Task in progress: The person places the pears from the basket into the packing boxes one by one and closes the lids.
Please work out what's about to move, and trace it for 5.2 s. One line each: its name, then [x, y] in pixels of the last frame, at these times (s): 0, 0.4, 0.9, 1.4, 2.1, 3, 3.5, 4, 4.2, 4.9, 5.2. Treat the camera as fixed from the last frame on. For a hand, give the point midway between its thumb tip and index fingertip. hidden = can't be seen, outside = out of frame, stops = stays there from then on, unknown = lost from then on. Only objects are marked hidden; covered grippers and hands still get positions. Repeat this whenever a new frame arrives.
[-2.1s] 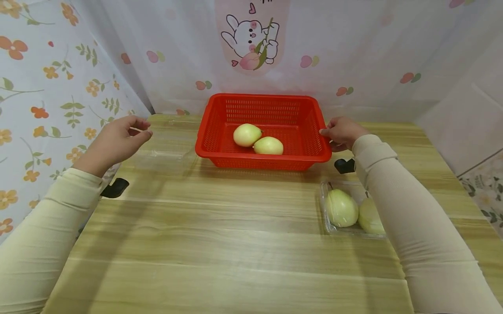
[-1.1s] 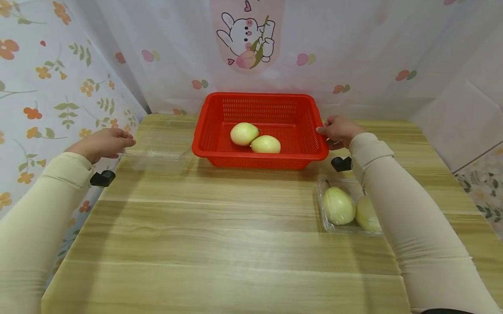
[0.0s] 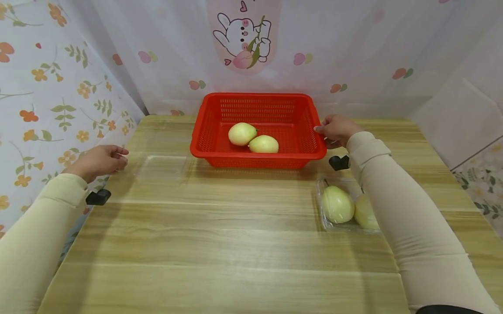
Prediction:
clear plastic clamshell box: [160, 153] [161, 155] [160, 160] [164, 165] [167, 173] [168, 183] [166, 189] [165, 196] [165, 199] [164, 206] [165, 209]
left hand: [128, 157] [127, 163] [125, 167] [128, 172] [130, 181] [133, 191] [131, 198] [129, 206] [129, 209] [129, 217] [128, 219]

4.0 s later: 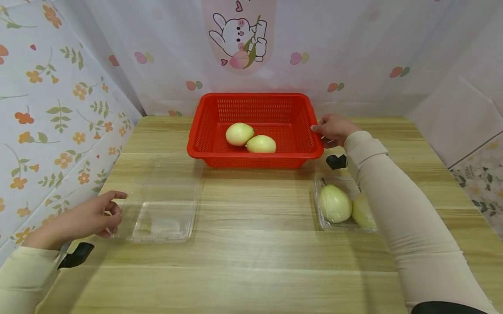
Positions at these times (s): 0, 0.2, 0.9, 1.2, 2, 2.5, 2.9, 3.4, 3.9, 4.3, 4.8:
clear plastic clamshell box: [162, 197] [162, 200] [161, 207] [161, 209] [173, 213] [181, 214] [190, 214] [208, 213] [222, 213] [231, 213] [238, 213]
left hand: [127, 207] [126, 210] [127, 219] [125, 220] [139, 221] [146, 221] [157, 218] [174, 218] [188, 220] [198, 220] [206, 218]

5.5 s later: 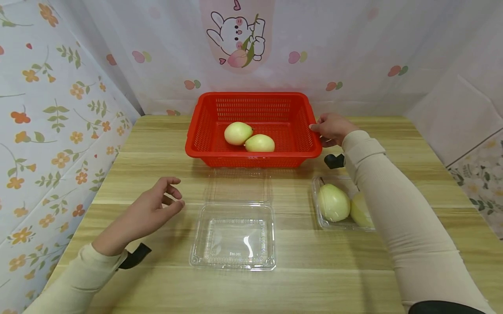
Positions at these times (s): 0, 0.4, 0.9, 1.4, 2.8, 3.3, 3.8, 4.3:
left hand: [184, 193] [189, 177] [201, 153] [228, 137] [251, 124] [250, 136] stops

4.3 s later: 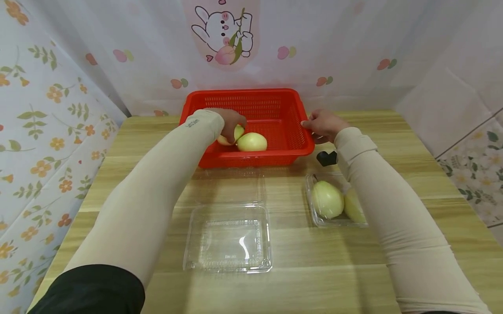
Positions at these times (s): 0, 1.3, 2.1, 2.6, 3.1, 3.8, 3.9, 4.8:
pale yellow pear: [230, 133] [228, 128] [235, 123] [235, 123] [233, 124] [223, 131] [222, 133] [211, 164]
left hand: [241, 137] [240, 132] [247, 127] [248, 125] [246, 123] [235, 129] [234, 130] [220, 161]

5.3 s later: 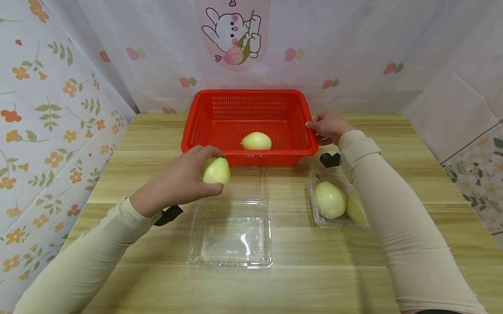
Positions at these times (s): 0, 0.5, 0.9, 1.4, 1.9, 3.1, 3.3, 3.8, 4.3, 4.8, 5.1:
pale yellow pear: [215, 174] [215, 192] [217, 202] [221, 217] [220, 225] stops
left hand: [222, 173] [223, 192] [225, 201] [230, 215] [228, 223] [226, 226] [226, 224] [224, 221] [222, 214] [223, 199] [222, 192]

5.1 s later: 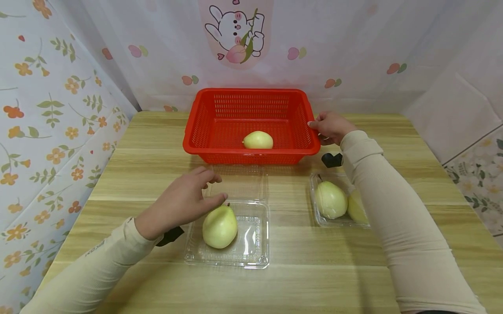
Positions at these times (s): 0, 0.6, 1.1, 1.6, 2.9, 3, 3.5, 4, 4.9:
left hand: [224, 191] [224, 182] [228, 177] [235, 168] [256, 135] [259, 133] [264, 130] [264, 119] [271, 126]

